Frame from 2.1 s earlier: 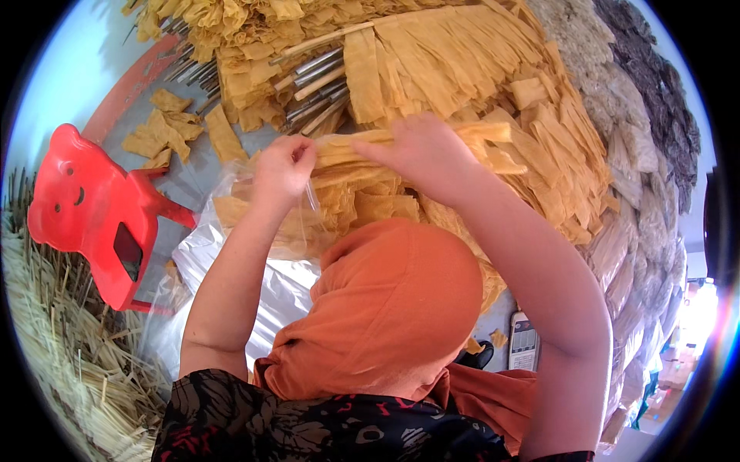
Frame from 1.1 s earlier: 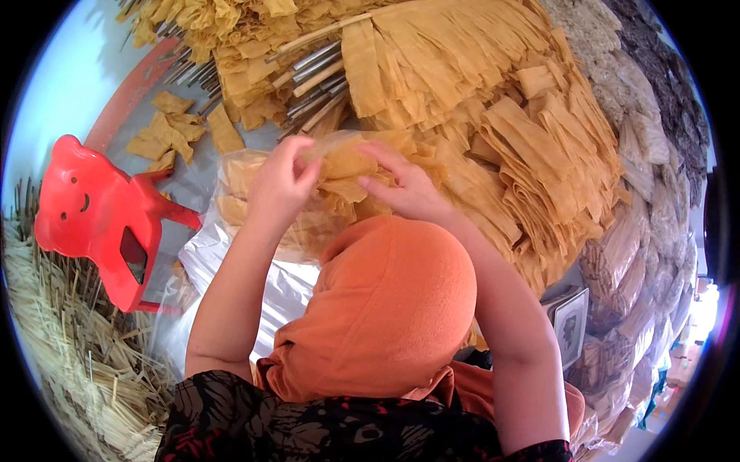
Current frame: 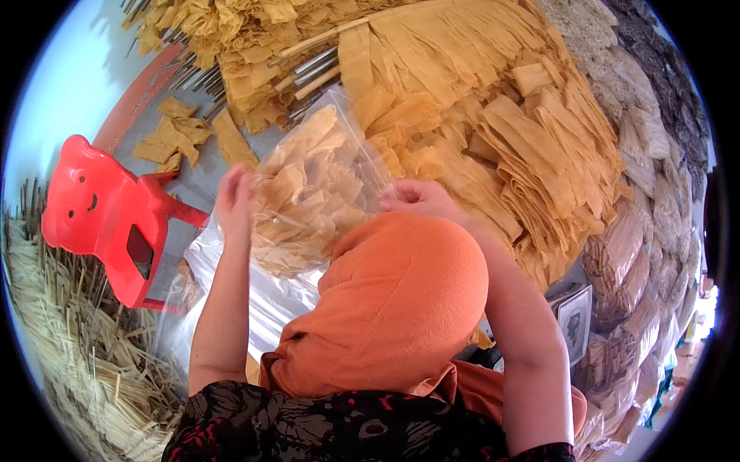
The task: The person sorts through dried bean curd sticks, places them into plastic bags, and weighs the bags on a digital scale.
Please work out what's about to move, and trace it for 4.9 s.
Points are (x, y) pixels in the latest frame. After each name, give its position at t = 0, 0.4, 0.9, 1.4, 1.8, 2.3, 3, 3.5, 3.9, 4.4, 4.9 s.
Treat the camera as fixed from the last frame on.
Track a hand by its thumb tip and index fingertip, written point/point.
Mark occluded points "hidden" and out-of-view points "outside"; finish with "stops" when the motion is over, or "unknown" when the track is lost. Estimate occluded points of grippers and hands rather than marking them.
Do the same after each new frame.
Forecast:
clear plastic zip bag: (314, 185) (320, 174) (338, 155) (374, 171) stops
bundle of dried bean curd strips: hidden hidden hidden (432, 282) (432, 282) (438, 279) (521, 269) (527, 289) (526, 286) (528, 275) (522, 205)
left hand: (251, 179)/(245, 169) (339, 192)/(311, 160) (293, 192)/(272, 160) (575, 224)/(577, 189) (538, 219)/(536, 196) (519, 208)/(519, 192) (557, 253)/(541, 213) (562, 247)/(540, 234) (554, 280)/(544, 239) (558, 274)/(546, 234) (544, 191)/(522, 151)
right hand: (386, 205)/(384, 192) (386, 196)/(381, 197) (451, 188)/(441, 183) (471, 267)/(467, 263) (426, 268)/(429, 243) (466, 283)/(465, 269) (513, 270)/(511, 251) (555, 262)/(556, 250) (557, 262)/(561, 248) (557, 256)/(558, 236) (487, 243)/(484, 223)

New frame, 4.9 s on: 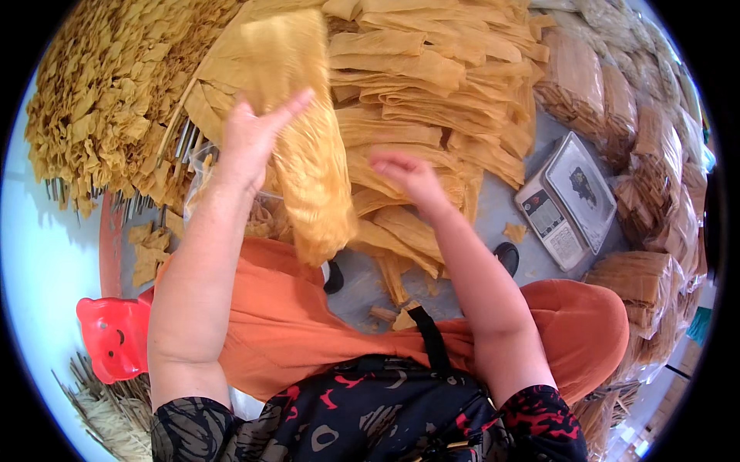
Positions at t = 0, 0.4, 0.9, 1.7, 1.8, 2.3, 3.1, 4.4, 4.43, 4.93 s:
clear plastic zip bag: (249, 208) (249, 208) (249, 208) (249, 208) (249, 208) (249, 208) (249, 208) (249, 208) (249, 208) (189, 269)
bundle of dried bean curd strips: (303, 133) (288, 124) (310, 131) (353, 143) (332, 135) (331, 139) (399, 133) (263, 122) (265, 121) (371, 90)
left hand: (319, 100)/(298, 84) (287, 81)/(258, 66) (305, 89)/(288, 76) (372, 115)/(334, 84) (353, 104)/(315, 78) (335, 101)/(305, 77) (406, 64)/(365, 46) (227, 154)/(193, 149) (223, 155)/(190, 148) (163, 176)/(167, 167)
right hand: (378, 174)/(372, 157) (363, 227)/(360, 205) (398, 155)/(394, 143) (415, 160)/(410, 163) (409, 206)/(406, 201) (434, 226)/(423, 209) (434, 116)/(421, 88) (304, 131)/(264, 69) (305, 130)/(267, 66) (404, 122)/(392, 27)

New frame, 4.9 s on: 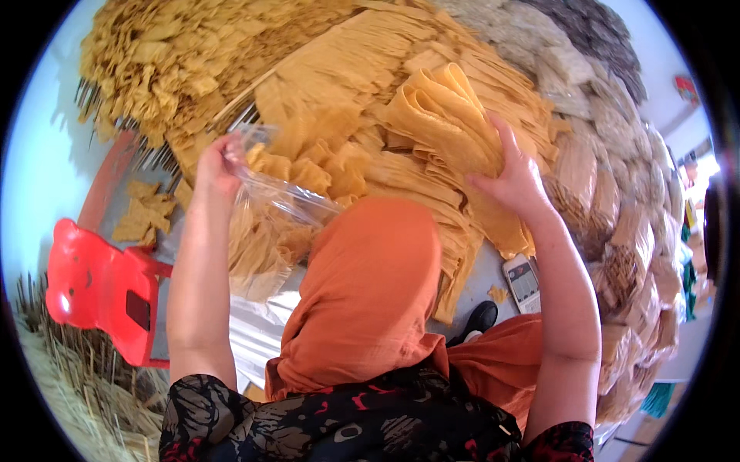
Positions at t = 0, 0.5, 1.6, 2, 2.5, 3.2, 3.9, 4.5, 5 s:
clear plastic zip bag: (272, 225) (397, 150) (376, 177) (390, 178) (376, 184) (380, 173) (367, 188) (381, 182) (379, 178)
bundle of dried bean curd strips: (468, 150) (564, 155) (484, 221) (452, 211) (442, 199) (418, 180) (415, 193) (427, 194) (414, 193)
left hand: (232, 137)/(240, 131) (458, 62)/(454, 75) (453, 171)/(448, 166) (457, 153)/(459, 141) (370, 194)/(375, 169) (468, 190)/(463, 187) (341, 188)/(346, 169) (431, 173)/(424, 176) (445, 175)/(443, 174)
right hand: (476, 178)/(490, 115) (574, 195)/(614, 144) (486, 242)/(496, 193) (464, 236)/(463, 198) (459, 223)/(449, 187) (441, 209)/(440, 197) (426, 210)/(417, 186) (419, 222)/(425, 184) (427, 205)/(429, 198)

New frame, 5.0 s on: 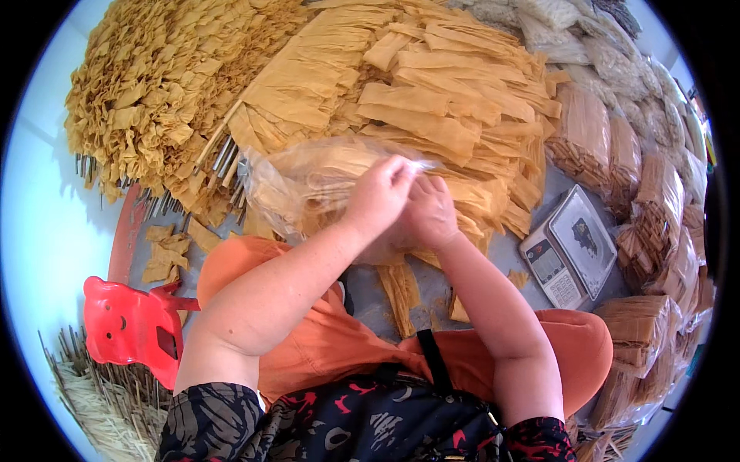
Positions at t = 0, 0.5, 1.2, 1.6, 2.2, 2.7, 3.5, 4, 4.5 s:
clear plastic zip bag: (330, 194) (317, 203) (328, 193) (333, 183) (290, 196) (301, 192) (382, 223) (432, 220) (470, 238)
bundle of dried bean curd strips: (387, 194) (384, 210) (441, 197) (444, 138) (362, 163) (361, 149) hidden hidden hidden
left hand: (404, 171)/(405, 170) (338, 167)/(345, 170) (352, 93)/(359, 92) (276, 74)/(284, 72) (212, 117)/(219, 124) (225, 103)/(232, 111) (276, 154)/(276, 160) (310, 102)/(315, 120) (301, 103)/(315, 123)
right hand: (396, 207)/(398, 199) (448, 172)/(457, 162) (519, 143)/(523, 142) (527, 104)/(531, 101) (388, 90)/(394, 81) (398, 178)/(389, 181) (505, 212)/(506, 228) (570, 200)/(569, 212) (631, 198)/(623, 213)

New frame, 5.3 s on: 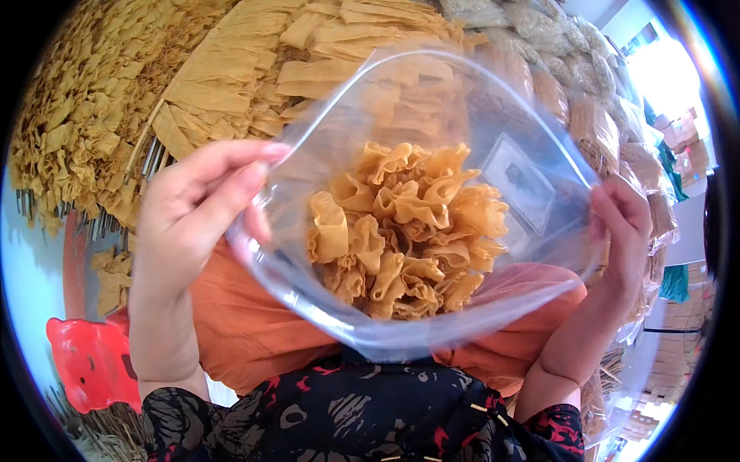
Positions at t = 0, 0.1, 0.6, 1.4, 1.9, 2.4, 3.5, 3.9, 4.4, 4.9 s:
clear plastic zip bag: (410, 214) (414, 211) (411, 254) (406, 287) (399, 262) (390, 206) (110, 175) (157, 260) (188, 258) (196, 220)
left hand: (254, 170)/(276, 150) (250, 204)/(275, 168) (333, 263)/(332, 229) (402, 213)/(412, 210) (396, 162)/(409, 165) (306, 81)/(317, 77) (156, 247)/(171, 226) (127, 325)/(138, 307) (166, 274)/(156, 269) (197, 233)/(172, 232)
right hand: (587, 189)/(591, 210) (597, 205)/(599, 221) (391, 240)/(381, 203) (399, 284)/(395, 257) (396, 296)/(385, 244) (556, 95)/(544, 115) unknown

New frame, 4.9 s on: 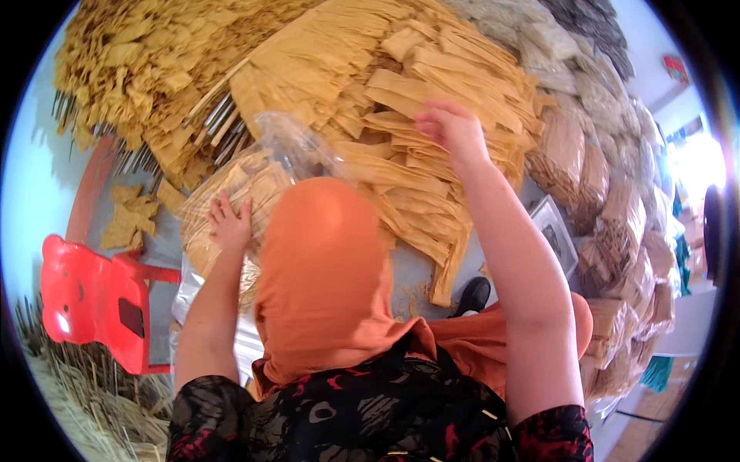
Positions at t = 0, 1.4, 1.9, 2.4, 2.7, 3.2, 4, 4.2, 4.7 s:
clear plastic zip bag: (249, 191) (439, 174) (439, 174) (439, 174) (439, 174) (439, 174) (245, 184) (266, 124) (397, 7)
bundle of dried bean curd strips: hidden (430, 142) (489, 187) (452, 154) (442, 182) (423, 203) (540, 179) (578, 177) (577, 225)
left hand: (245, 204)/(217, 194) (463, 96)/(457, 89) (391, 204)/(377, 191) (439, 131)/(444, 143) (408, 101)/(420, 110) (426, 135)/(420, 148) (183, 122)/(182, 132) outside/(157, 21) unknown
right hand: (427, 112)/(421, 105) (422, 164)/(445, 140) (497, 175)/(502, 165) (468, 179)/(478, 160) (459, 174)/(463, 151) (448, 172)/(445, 159) (562, 158)/(566, 141) (603, 154)/(605, 138) (610, 200)/(608, 186)

